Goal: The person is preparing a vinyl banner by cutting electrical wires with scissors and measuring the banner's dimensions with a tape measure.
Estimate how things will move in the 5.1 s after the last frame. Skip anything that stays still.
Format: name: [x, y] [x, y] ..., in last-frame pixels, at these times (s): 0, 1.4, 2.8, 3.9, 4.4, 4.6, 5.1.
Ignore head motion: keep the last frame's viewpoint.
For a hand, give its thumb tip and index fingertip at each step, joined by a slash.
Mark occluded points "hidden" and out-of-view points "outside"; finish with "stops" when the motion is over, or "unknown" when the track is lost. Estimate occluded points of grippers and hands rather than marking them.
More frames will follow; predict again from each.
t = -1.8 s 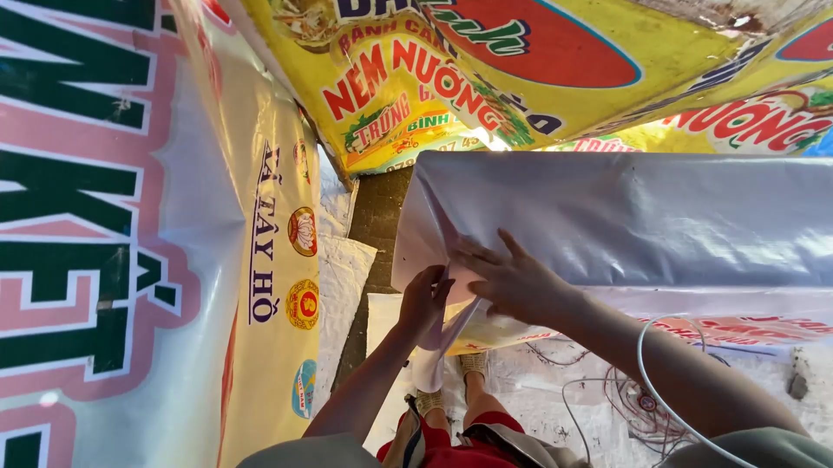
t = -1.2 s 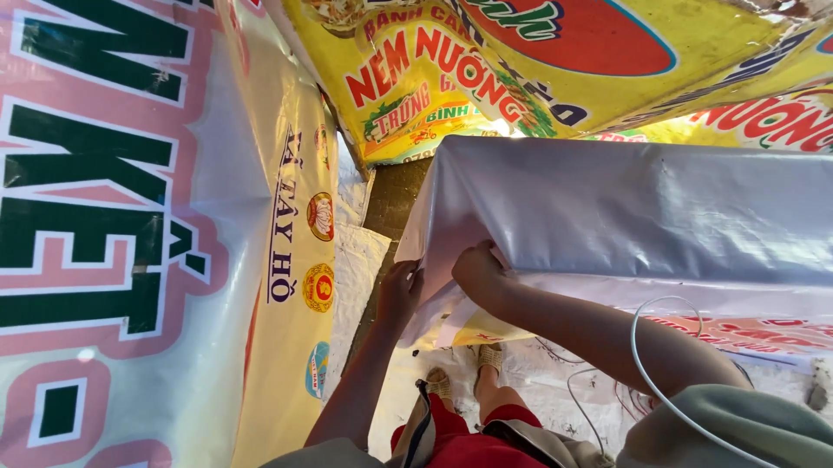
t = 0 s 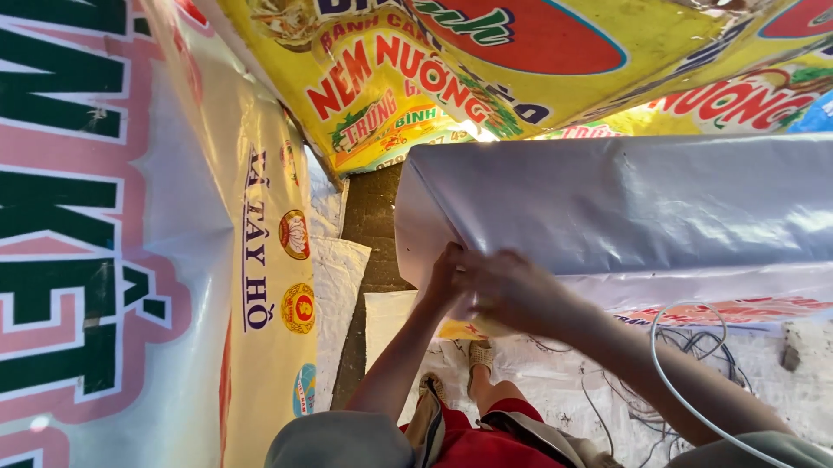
white vinyl banner with red lettering: [612, 227] [647, 232] [631, 267] stops
left hand: [476, 268]/[463, 263] [449, 254]/[446, 255] [527, 410]/[519, 400] [786, 434]/[765, 434] outside unknown
right hand: [460, 310]/[460, 287] [542, 230]/[547, 209] outside outside outside outside outside

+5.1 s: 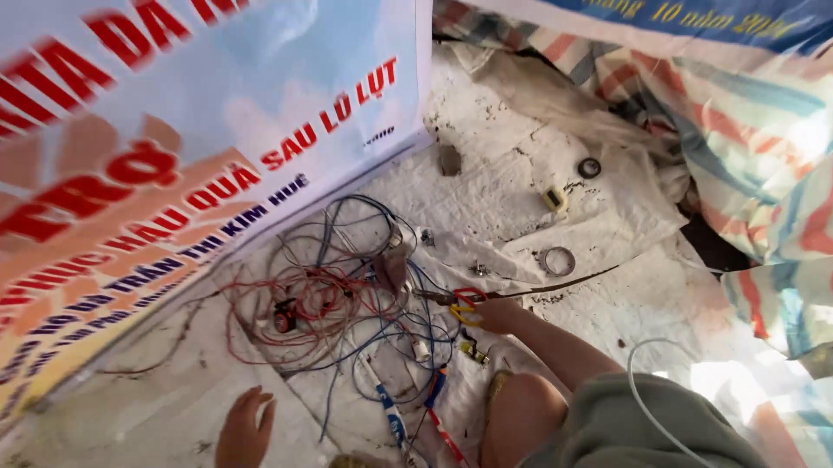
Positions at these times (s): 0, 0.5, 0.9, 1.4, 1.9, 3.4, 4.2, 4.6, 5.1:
scissors with red and yellow handles: [458, 302] [458, 302] [458, 302] [458, 302] [450, 308] [452, 345] [463, 367] [425, 454] outside
blue electrical wire: [391, 306] [391, 306] [391, 306] [391, 306] [391, 306] [394, 312] [368, 331] [356, 406] [353, 423]
left hand: [273, 408]/[268, 399] [288, 417]/[282, 402] [277, 437]/[265, 424] [289, 431]/[276, 419] [298, 422]/[285, 411] [320, 443]/[310, 435] [283, 416]/[278, 418] outside outside
right hand: [480, 326]/[480, 316] [482, 333]/[477, 317] [481, 338]/[477, 331] [473, 327]/[460, 307] [470, 322]/[460, 300] [458, 355]/[467, 358] [464, 380]/[473, 373] [409, 449]/[425, 426] outside/[396, 464]

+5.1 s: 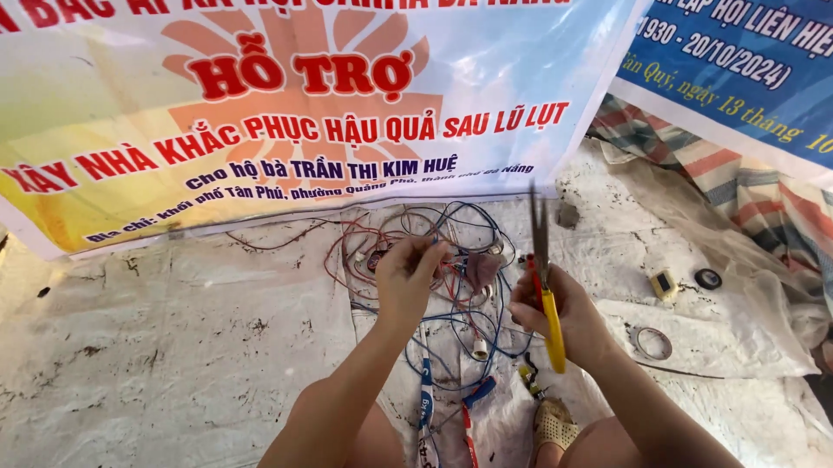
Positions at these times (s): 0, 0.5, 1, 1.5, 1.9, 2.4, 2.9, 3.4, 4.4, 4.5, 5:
scissors with red and yellow handles: [544, 279] [528, 300] [529, 295] [525, 293] [530, 290] [556, 268] [562, 267] [549, 270] [537, 268] [526, 276] [530, 276]
left hand: [441, 241]/[445, 249] [439, 250]/[440, 241] [452, 251]/[451, 244] [447, 250]/[450, 242] [449, 255]/[453, 244] [424, 249]/[424, 239] [349, 193]/[347, 190] [311, 287]/[313, 289] [347, 311]/[349, 298] [352, 310]/[352, 294] [361, 296]/[355, 283]
right hand: [514, 310]/[519, 280] [519, 337]/[523, 294] [522, 329]/[531, 291] [519, 324]/[529, 291] [521, 322]/[531, 285] [541, 293]/[554, 279] [556, 287]/[569, 271] [544, 296]/[555, 276] [534, 295]/[541, 277] [523, 301]/[529, 278] [529, 297]/[538, 281]

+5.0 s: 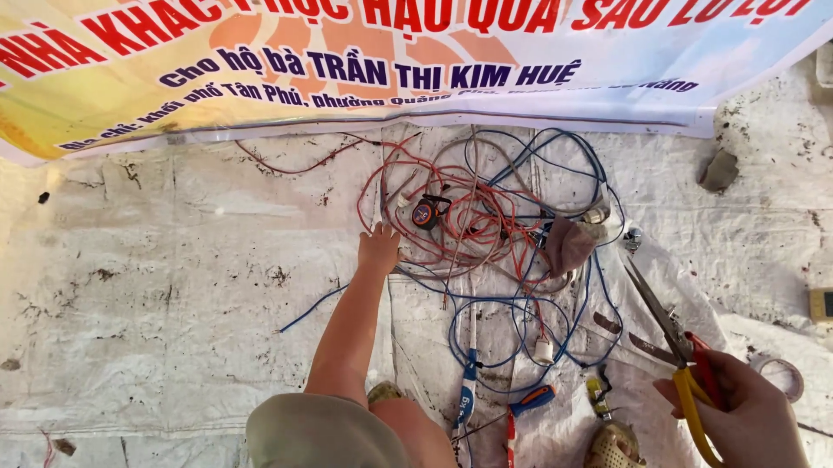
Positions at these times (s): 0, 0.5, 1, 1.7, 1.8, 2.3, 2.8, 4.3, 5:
scissors with red and yellow handles: [682, 354] [680, 357] [674, 376] [655, 363] [649, 337] [569, 243] [569, 234] [570, 262] [605, 276]
tangled red electrical wire: [445, 211] [444, 211] [458, 241] [458, 259] [460, 250] [449, 215] [451, 215] [432, 226] [413, 199]
left hand: [404, 256]/[398, 235] [405, 273]/[386, 271] [370, 294]/[344, 310] [352, 307]/[336, 310] [350, 281]/[331, 291] [349, 217]/[341, 209] [378, 200]/[391, 178] [383, 212]/[382, 219] [307, 135]/[315, 114]
right hand: [671, 389]/[689, 358] [664, 394]/[684, 359] [660, 418]/[687, 358] [636, 410]/[667, 355] [625, 380]/[653, 329] [564, 271]/[585, 238] [561, 262]/[579, 230] [575, 300]/[584, 251] [592, 317]/[619, 260]

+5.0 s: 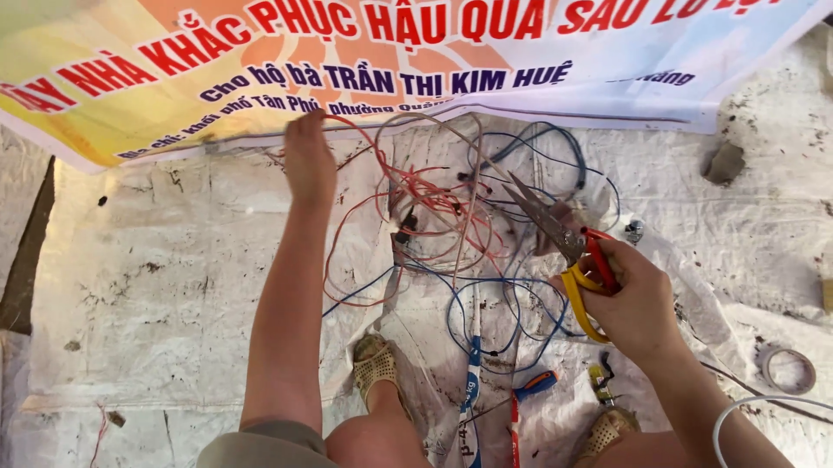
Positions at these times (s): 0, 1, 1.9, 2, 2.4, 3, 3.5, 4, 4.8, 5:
scissors with red and yellow handles: [575, 252] [623, 277] [615, 316] [631, 320] [725, 391] [800, 418] [778, 376] [700, 346] [700, 361] [655, 359]
blue electrical wire: [514, 273] [514, 273] [514, 273] [514, 273] [514, 273] [514, 273] [531, 278] [564, 279] [551, 368] [531, 366]
tangled red electrical wire: [416, 195] [439, 221] [423, 212] stops
left hand: [320, 138]/[326, 120] [424, 231]/[419, 217] [454, 302]/[455, 294] [456, 298]/[457, 289] [504, 268]/[502, 257] [540, 346]/[536, 349] [522, 336]/[523, 323] [576, 293]/[555, 286] outside outside
right hand: [562, 289]/[588, 239] [621, 310]/[639, 270] [627, 345]/[642, 333] [642, 349]/[658, 336] [732, 421]/[743, 407] [803, 455]/[808, 449] [780, 408]/[788, 408] [716, 378]/[723, 364] [640, 332]/[639, 376] [597, 346]/[583, 357]

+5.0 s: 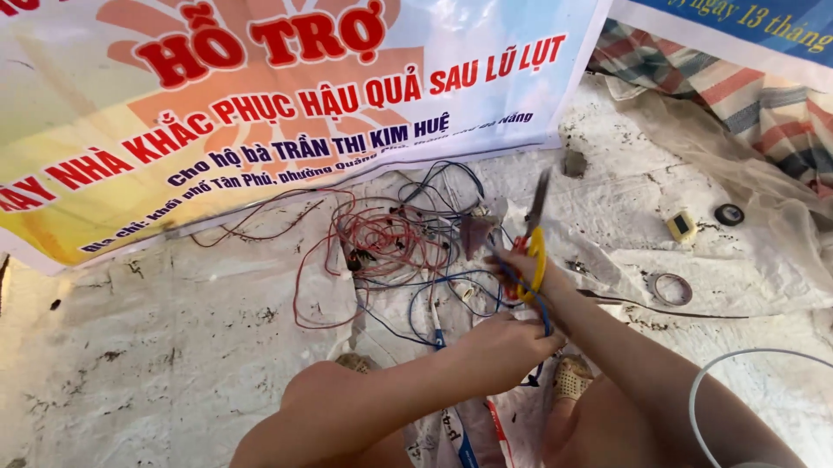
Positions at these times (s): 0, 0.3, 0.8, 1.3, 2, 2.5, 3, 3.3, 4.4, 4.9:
scissors with red and yellow handles: [532, 238] [615, 188] [528, 219] [537, 196] [524, 212] [519, 218] [560, 204] [558, 204] [562, 208] [529, 236]
blue electrical wire: [462, 273] [485, 257] [474, 258] [472, 248] [431, 236] [439, 268] [451, 276] [443, 288] [445, 286] [466, 252]
left hand: [523, 350]/[549, 345] [510, 321]/[525, 334] [460, 201]/[468, 218] [501, 232]/[521, 219] [356, 169]/[364, 161] [392, 231]/[389, 204] [397, 292]/[404, 294] [416, 347]/[422, 344] [438, 339]/[439, 343] [464, 212]/[460, 216]
right hand: [497, 243]/[494, 257] [568, 193]/[555, 204] [502, 258]/[515, 249] [514, 192]/[501, 209] [493, 231]/[508, 230] [483, 230]/[496, 231] [540, 200]/[528, 217] [538, 205]/[539, 221] [534, 213]/[537, 229] [506, 261]/[525, 252]

